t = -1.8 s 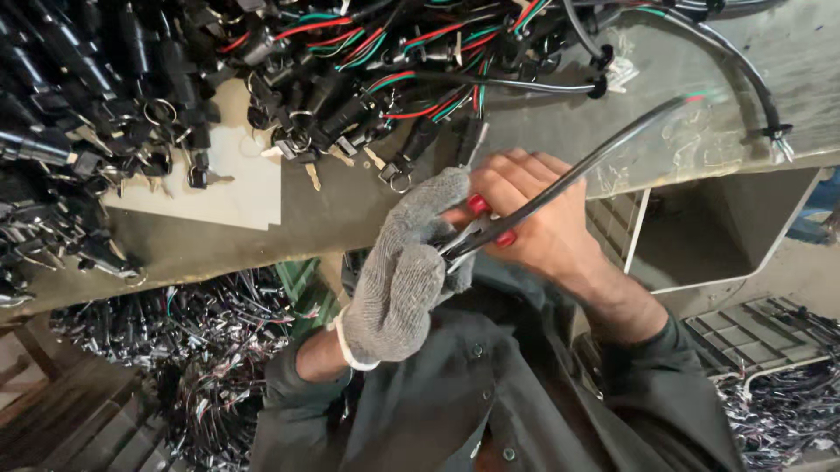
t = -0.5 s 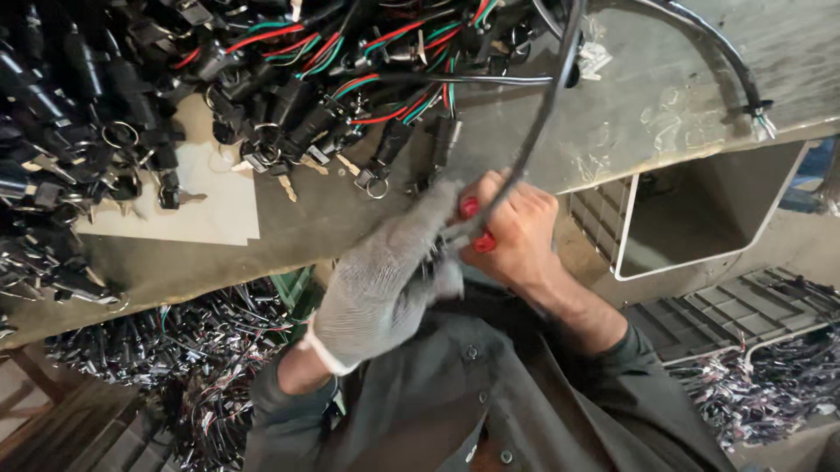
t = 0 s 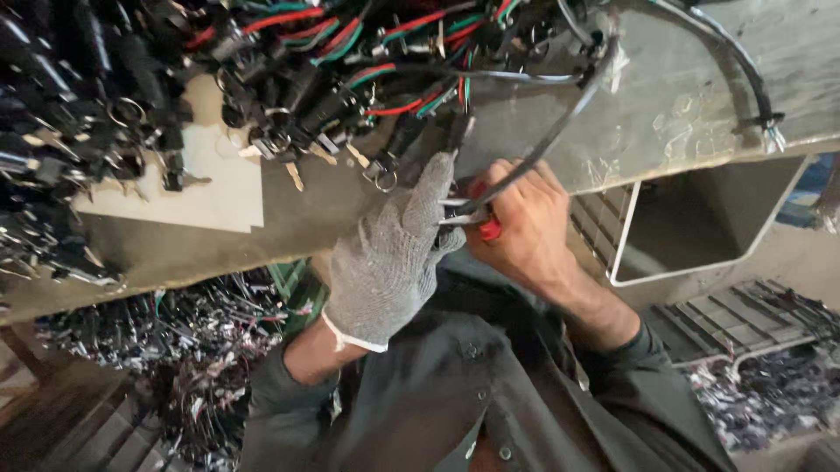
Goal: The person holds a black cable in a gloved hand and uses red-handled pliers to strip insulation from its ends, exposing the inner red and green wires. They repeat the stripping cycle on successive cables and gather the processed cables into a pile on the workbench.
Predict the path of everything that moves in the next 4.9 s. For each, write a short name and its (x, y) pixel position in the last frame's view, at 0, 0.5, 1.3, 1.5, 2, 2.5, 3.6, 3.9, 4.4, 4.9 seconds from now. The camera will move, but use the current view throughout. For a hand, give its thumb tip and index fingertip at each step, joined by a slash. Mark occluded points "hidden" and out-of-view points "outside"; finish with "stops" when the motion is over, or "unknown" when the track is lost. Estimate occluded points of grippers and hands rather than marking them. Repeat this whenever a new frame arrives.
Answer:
red-handled pliers: (482, 218) (586, 124) stops
black cable with key switch: (483, 75) (468, 74) (566, 122) (561, 145) (332, 244) (618, 333) (347, 135) (298, 172) (272, 234) (289, 149)
right hand: (464, 210)/(481, 191) (500, 97)/(521, 50) (550, 182)/(510, 218) (554, 225)/(508, 254) (401, 261)/(405, 223) outside/(837, 353) (487, 208)/(472, 184) (460, 238)/(451, 196) (446, 222)/(424, 188) (436, 208)/(428, 171)

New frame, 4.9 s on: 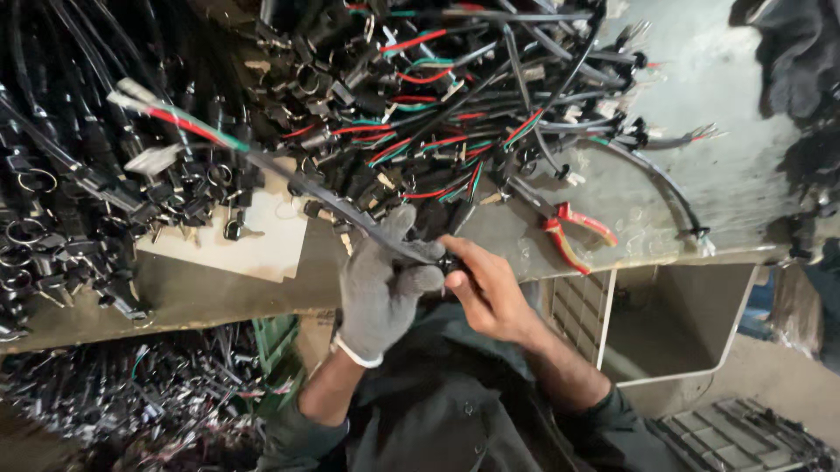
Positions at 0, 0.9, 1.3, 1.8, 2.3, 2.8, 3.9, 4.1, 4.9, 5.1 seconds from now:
red-handled pliers: (562, 223) (562, 223) (562, 223) (575, 256) (485, 265) (483, 271) (493, 280) (476, 268) (568, 208) (568, 208)
black cable with key switch: (352, 216) (366, 189) (374, 169) (512, 214) (533, 241) (489, 212) (530, 240) (510, 239) hidden hidden
black cable with key switch: hidden hidden hidden hidden hidden hidden hidden hidden (523, 7) (539, 29)
left hand: (440, 275)/(414, 230) (457, 298)/(463, 282) (419, 266)/(428, 234) (452, 286)/(464, 259) (433, 301)/(430, 237) (459, 302)/(429, 246) (461, 321)/(471, 256) (459, 300)/(454, 234) (334, 230)/(279, 178) (386, 225)/(357, 181)
right hand: (448, 276)/(444, 247) (462, 296)/(434, 264) (480, 292)/(515, 236) (542, 266)/(526, 247) (440, 253)/(489, 251) (472, 273)/(486, 253) (433, 270)/(470, 252) (454, 278)/(475, 256) (517, 50)/(531, 33) (579, 61)/(565, 26)

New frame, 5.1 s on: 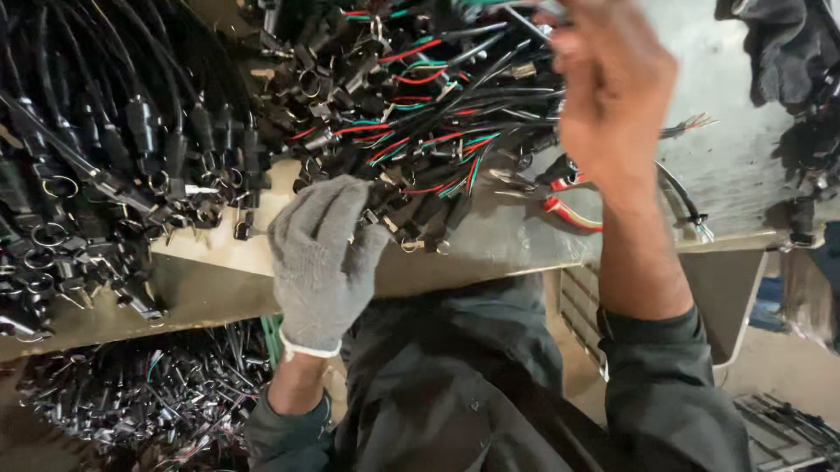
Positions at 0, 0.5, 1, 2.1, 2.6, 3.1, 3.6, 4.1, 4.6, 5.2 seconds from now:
red-handled pliers: (558, 199) (558, 199) (558, 199) (558, 199) (558, 199) (558, 199) (558, 199) (558, 199) (558, 199) (547, 228)
black cable with key switch: (528, 24) (467, 195) (426, 324) (454, 195) (331, 239) (328, 241) (352, 225) (392, 285) (416, 167) (487, 191)
black cable with key switch: hidden (611, 100) (611, 100) (611, 100) (611, 100) (611, 100) (611, 100) (611, 100) (611, 100) (596, 122)
left hand: (387, 221)/(357, 177) (438, 284)/(453, 281) (433, 263)/(454, 235) (410, 257)/(425, 239) (434, 274)/(413, 245) (439, 260)/(399, 224) (448, 271)/(436, 234) (463, 329)/(470, 298) (453, 262)/(455, 222) (436, 270)/(447, 248)
right hand: (569, 52)/(553, 19) (491, 204)/(492, 192) (437, 334)/(430, 327) (515, 229)/(511, 193) (447, 273)/(446, 238) (448, 262)/(454, 231) (458, 267)/(445, 256) (459, 311)/(427, 297) (463, 275)/(478, 234) (539, 248)/(539, 225)

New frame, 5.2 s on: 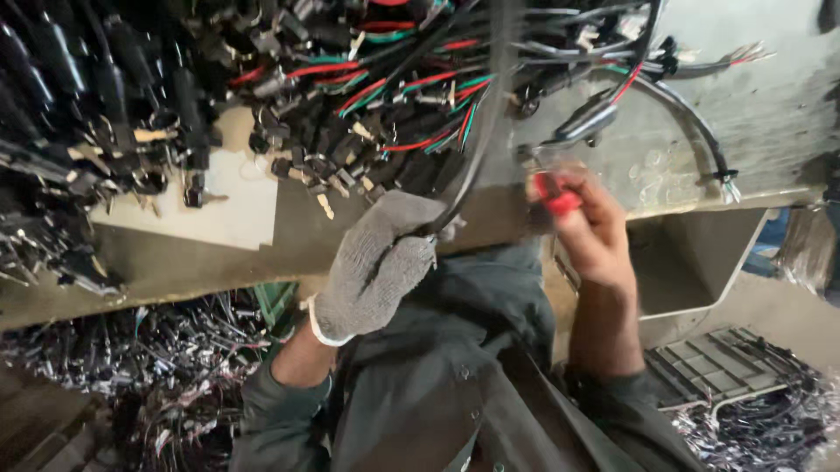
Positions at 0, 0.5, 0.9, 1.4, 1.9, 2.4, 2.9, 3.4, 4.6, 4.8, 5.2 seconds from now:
red-handled pliers: (554, 194) (470, 225) (483, 223) (484, 235) (477, 248) (493, 248) (485, 230) (542, 166) (589, 146) stops
black cable with key switch: (483, 151) (513, 163) (521, 164) (503, 160) (521, 147) (562, 232) (550, 179) hidden hidden hidden hidden
black cable with key switch: (639, 63) (548, 89) (553, 87) (557, 89) (568, 97) (563, 103) (596, 100) (621, 90) (689, 82) (633, 216) (436, 189)
left hand: (420, 248)/(434, 221) (424, 267)/(423, 206) (446, 280)/(435, 194) (457, 267)/(433, 202) (447, 229)/(443, 188) (459, 296)/(485, 221) (460, 260)/(449, 191) (109, 118)/(55, 75) (113, 108)/(98, 101) (178, 136)/(108, 52) (420, 272)/(418, 243)
right hand: (541, 212)/(543, 183) (455, 217)/(451, 179) (460, 220)/(467, 190) (470, 231)/(476, 199) (460, 247)/(482, 217) (432, 241)/(461, 216) (474, 217)/(493, 204) (513, 183)/(570, 131) (798, 60)/(741, 81) (724, 181)/(636, 165) (449, 204)/(419, 219)

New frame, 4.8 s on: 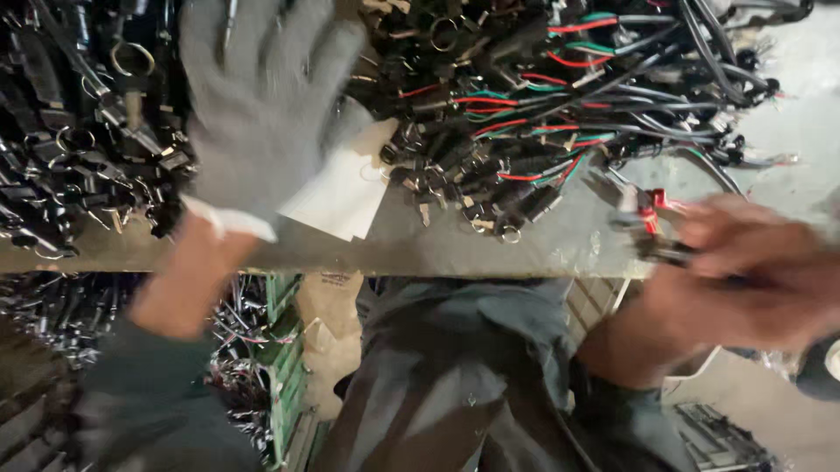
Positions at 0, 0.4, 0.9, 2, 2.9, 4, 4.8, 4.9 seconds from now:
black cable with key switch: (728, 275) (569, 219) (524, 312) (596, 229) (420, 208) (486, 251) (604, 186) (634, 205)
left hand: (366, 132)/(348, 55) (503, 291)/(502, 266) (474, 292)/(507, 266) (537, 289)/(550, 292) (521, 251)/(504, 232) (549, 318)/(572, 289) (541, 241)/(553, 224) (547, 246)/(560, 233)
right hand: (808, 261)/(731, 236) (571, 237)/(539, 244) (539, 322)/(533, 302) (668, 227)/(661, 230) (529, 255)/(539, 224) (536, 300)/(509, 273) (610, 225)/(663, 195) (645, 229)/(673, 196)

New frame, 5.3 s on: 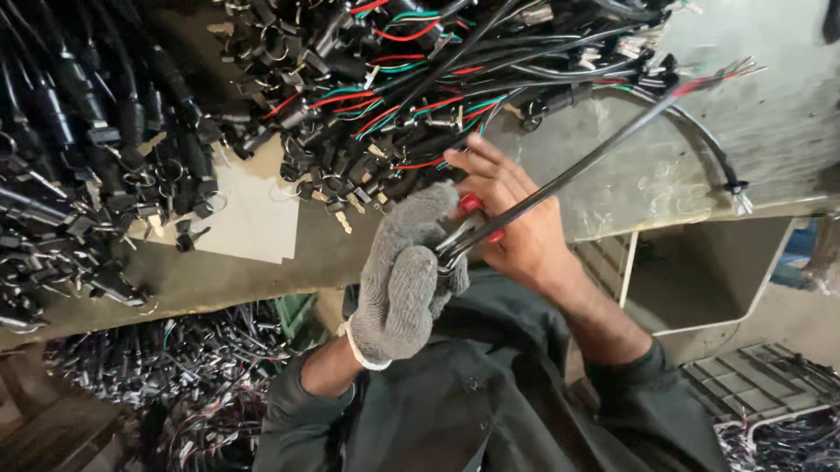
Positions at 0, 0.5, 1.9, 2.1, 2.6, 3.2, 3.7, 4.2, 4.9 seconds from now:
red-handled pliers: (480, 220) (472, 226) (500, 246) (490, 241) hidden hidden (564, 156) stops
black cable with key switch: (541, 195) (504, 185) (557, 228) (521, 191) hidden hidden hidden hidden hidden
black cable with key switch: hidden hidden hidden hidden (460, 54) (485, 219) (423, 201) (396, 262) (564, 316)
left hand: (422, 256)/(434, 200) (460, 286)/(434, 209) (467, 299)/(468, 223) (466, 266)/(453, 194) (137, 223)/(16, 175) (431, 267)/(384, 200) (458, 271)/(449, 244) (392, 295)/(388, 258) (537, 342)/(549, 323)
right hand: (464, 228)/(477, 206) (471, 232)/(467, 203) (457, 230)/(487, 217) (477, 239)/(487, 218) (518, 84)/(528, 39) (556, 90)/(572, 78) (456, 290)/(445, 303) (417, 291)/(437, 275) (825, 233)/(710, 311)

